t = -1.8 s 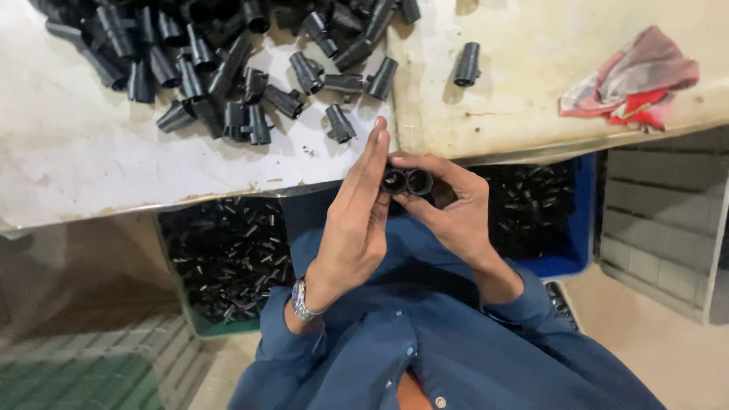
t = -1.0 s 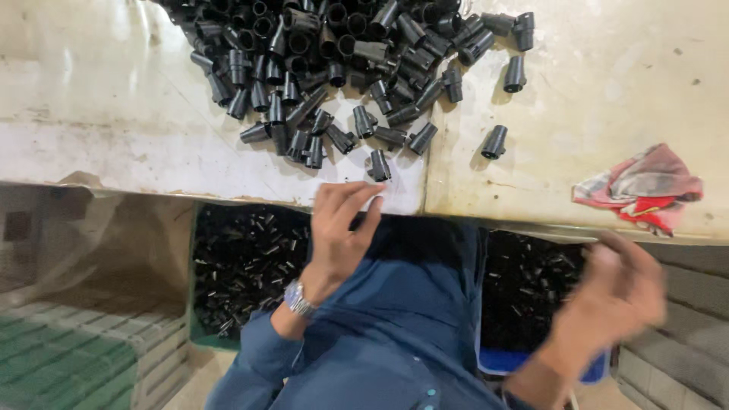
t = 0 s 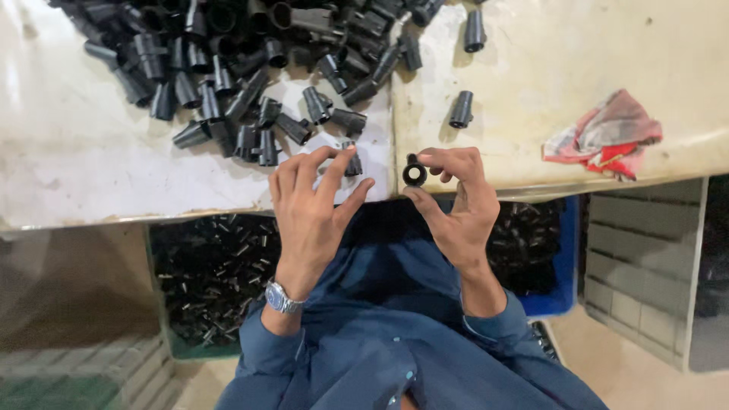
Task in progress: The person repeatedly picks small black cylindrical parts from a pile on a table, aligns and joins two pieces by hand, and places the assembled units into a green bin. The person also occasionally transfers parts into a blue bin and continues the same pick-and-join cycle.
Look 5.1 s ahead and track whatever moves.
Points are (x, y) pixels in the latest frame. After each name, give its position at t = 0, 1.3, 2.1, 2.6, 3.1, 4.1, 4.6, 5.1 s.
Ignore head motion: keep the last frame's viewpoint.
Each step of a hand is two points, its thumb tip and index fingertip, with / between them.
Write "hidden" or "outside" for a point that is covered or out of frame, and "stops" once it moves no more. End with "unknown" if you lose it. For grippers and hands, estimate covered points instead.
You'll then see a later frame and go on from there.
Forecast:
black plastic cylindrical part: (415, 173) (378, 194) (377, 204) (372, 212) (369, 211) (364, 217) (336, 231) (241, 276)
black plastic cylindrical part: (461, 109) (436, 174) (409, 198) (407, 199) (401, 197) (409, 198) (386, 217) (280, 252)
left hand: (366, 183)/(349, 149) (390, 209)/(384, 175) (402, 222)/(377, 184) (402, 224)/(384, 189) (396, 218)/(385, 182) (397, 220)/(397, 186) (376, 231)/(378, 203) (285, 266)/(278, 243)
right hand: (403, 190)/(427, 156) (426, 191)/(445, 151) (415, 209)/(410, 175) (418, 205)/(407, 179) (410, 204)/(415, 180) (422, 205)/(433, 186) (401, 221)/(413, 204) (381, 210)/(388, 197)

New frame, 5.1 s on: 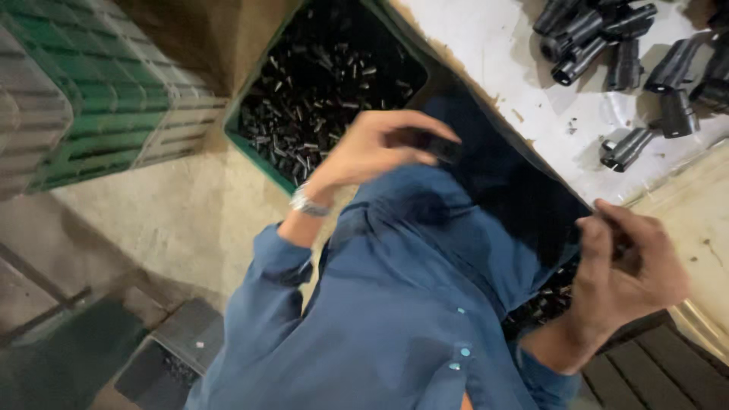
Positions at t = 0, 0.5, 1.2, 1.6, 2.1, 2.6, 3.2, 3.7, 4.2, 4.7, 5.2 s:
black plastic cylindrical part: (677, 112) (677, 112) (714, 174) outside (673, 215) (614, 213) (612, 202) (624, 213) (471, 165) hidden hidden
black plastic cylindrical part: (579, 63) (579, 63) (569, 75) (576, 79) (642, 193) (594, 197) (589, 188) (595, 193) (443, 155) hidden hidden
black plastic cylindrical part: (627, 148) (627, 148) (627, 148) (627, 148) (627, 148) (627, 148) (627, 148) (627, 148) (627, 148) (644, 150) outside
black plastic cylindrical part: (624, 63) (624, 63) (624, 63) (624, 63) (624, 63) (624, 63) (624, 63) (624, 63) (624, 63) (624, 63) (602, 99)
left hand: (423, 161)/(441, 138) (471, 103)/(481, 85) (536, 95)/(568, 65) (549, 93)/(577, 75) (601, 205)/(654, 155) (589, 238)/(633, 172) (590, 220)/(628, 166) (596, 230)/(626, 186) (452, 183)/(467, 156) (472, 96)/(485, 81) (604, 94)/(685, 66)
right hand: (593, 211)/(606, 207) (648, 175)/(679, 138) (641, 183)/(725, 179) (657, 193)/outside (618, 221)/(674, 201) (586, 230)/(625, 203) (579, 214)/(627, 187) (588, 224)/(639, 205) (531, 218)/(546, 187) (609, 168)/(639, 132) (678, 173)/outside

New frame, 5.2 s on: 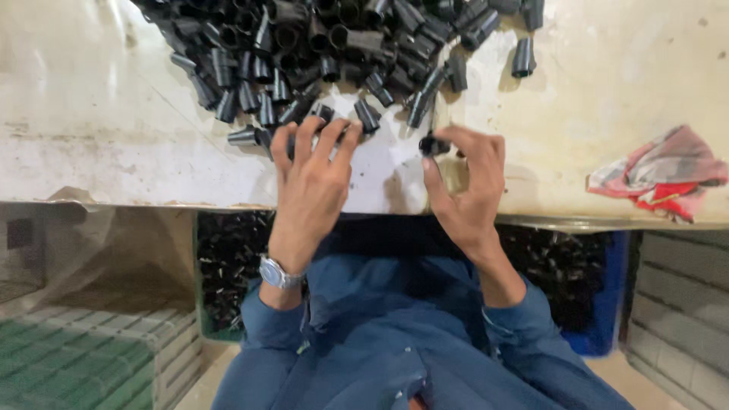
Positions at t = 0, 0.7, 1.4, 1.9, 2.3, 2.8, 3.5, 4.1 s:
black plastic cylindrical part: (433, 145) (438, 133) (443, 123) stops
black plastic cylindrical part: (347, 165) (355, 200) (362, 199) (370, 206) (372, 211) (373, 212) (369, 223) (369, 228)
black plastic cylindrical part: (367, 115) (375, 116) (383, 198) (388, 208) (389, 213) (391, 209) (391, 216) (391, 218)
left hand: (342, 160)/(356, 122) (375, 214)/(344, 186) (376, 210)/(358, 182) (387, 220)/(372, 190) (389, 224)/(374, 193) (390, 223)/(373, 194) (388, 229)/(370, 203) (387, 232)/(369, 209)
right hand: (428, 161)/(440, 136) (397, 145)/(365, 122) (398, 212)/(389, 177) (393, 227)/(403, 188) (394, 235)/(414, 196) (399, 228)/(414, 195) (405, 224)/(413, 202) (405, 223)/(421, 213)

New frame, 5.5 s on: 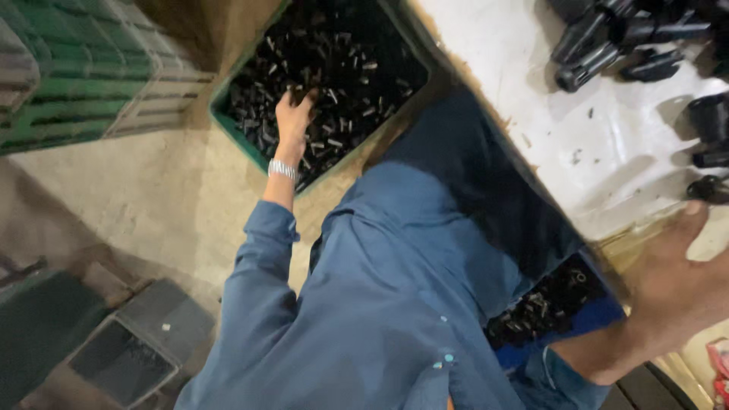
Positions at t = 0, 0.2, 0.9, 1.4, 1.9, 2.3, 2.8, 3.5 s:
black plastic cylindrical part: (709, 189) (704, 189) (690, 189) (691, 189) outside outside (608, 232) (628, 273)
black plastic cylindrical part: hidden hidden hidden (610, 81) (640, 118) (625, 122) (610, 127) (610, 127)
black plastic cylindrical part: (652, 65) (652, 65) (652, 65) (652, 65) (652, 65) (620, 132) (587, 202) (613, 233)
left hand: (322, 76)/(318, 71) (331, 78)/(331, 65) (567, 98)/(611, 78) (577, 112)/(605, 96) (640, 105)/(662, 82) (694, 111)/outside (594, 222)/(616, 193) (611, 207)/(627, 200)
right hand: (681, 225)/(717, 217) (673, 224)/(711, 196) (658, 203)/outside (660, 203)/outside (701, 210)/outside (699, 216)/outside (585, 242)/(630, 222) (602, 276)/(651, 261)

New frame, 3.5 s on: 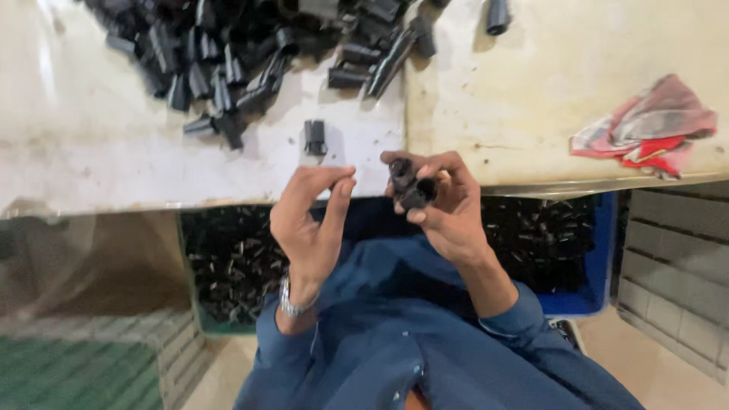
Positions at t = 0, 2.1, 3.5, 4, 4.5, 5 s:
black plastic cylindrical part: (314, 138) (314, 138) (370, 155) (396, 185) (398, 193) (398, 202)
black plastic cylindrical part: (255, 99) hidden (297, 182) (354, 191) (346, 193) (320, 212)
right hand: (407, 213)/(423, 172) (504, 149)/(511, 124) (363, 171)/(374, 138) (395, 200)/(407, 166) (407, 205)/(404, 176) (409, 212)/(393, 187)

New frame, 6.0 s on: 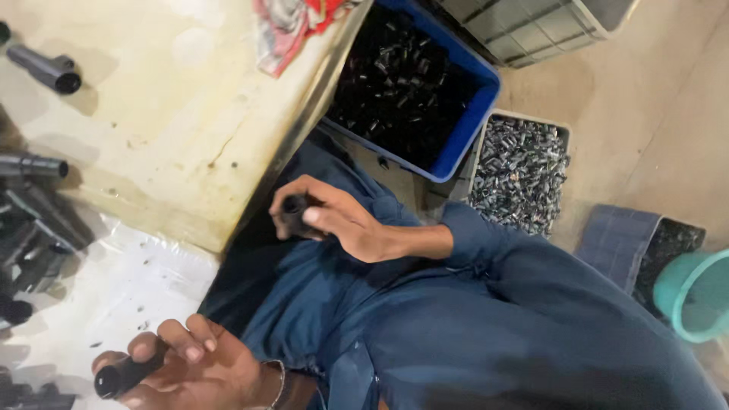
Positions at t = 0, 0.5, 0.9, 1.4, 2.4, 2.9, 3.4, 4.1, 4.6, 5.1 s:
black plastic cylindrical part: (301, 214) (385, 173) hidden hidden hidden hidden hidden hidden hidden hidden
black plastic cylindrical part: (128, 372) (122, 347) (108, 360) (199, 282) (186, 311) outside hidden hidden hidden hidden
black plastic cylindrical part: outside outside outside outside outside outside outside (95, 338) (160, 298) (166, 295)
left hand: (123, 406)/(120, 368) (112, 373)/(119, 338) (106, 387)/(86, 346) (174, 317)/(196, 266) (174, 324)/(213, 287) outside (41, 404)/outside (132, 334)/(26, 370) (177, 302)/(97, 303) (190, 305)/(131, 285)
right hand: (314, 215)/(284, 209) (374, 172)/(364, 164) (417, 115)/(425, 90) (239, 233)/(213, 227) (194, 329)/(155, 313) (152, 280)/(143, 275) (163, 238)/(154, 246) (162, 282)/(117, 283) (181, 308)/(126, 292) (186, 310)/(143, 282)

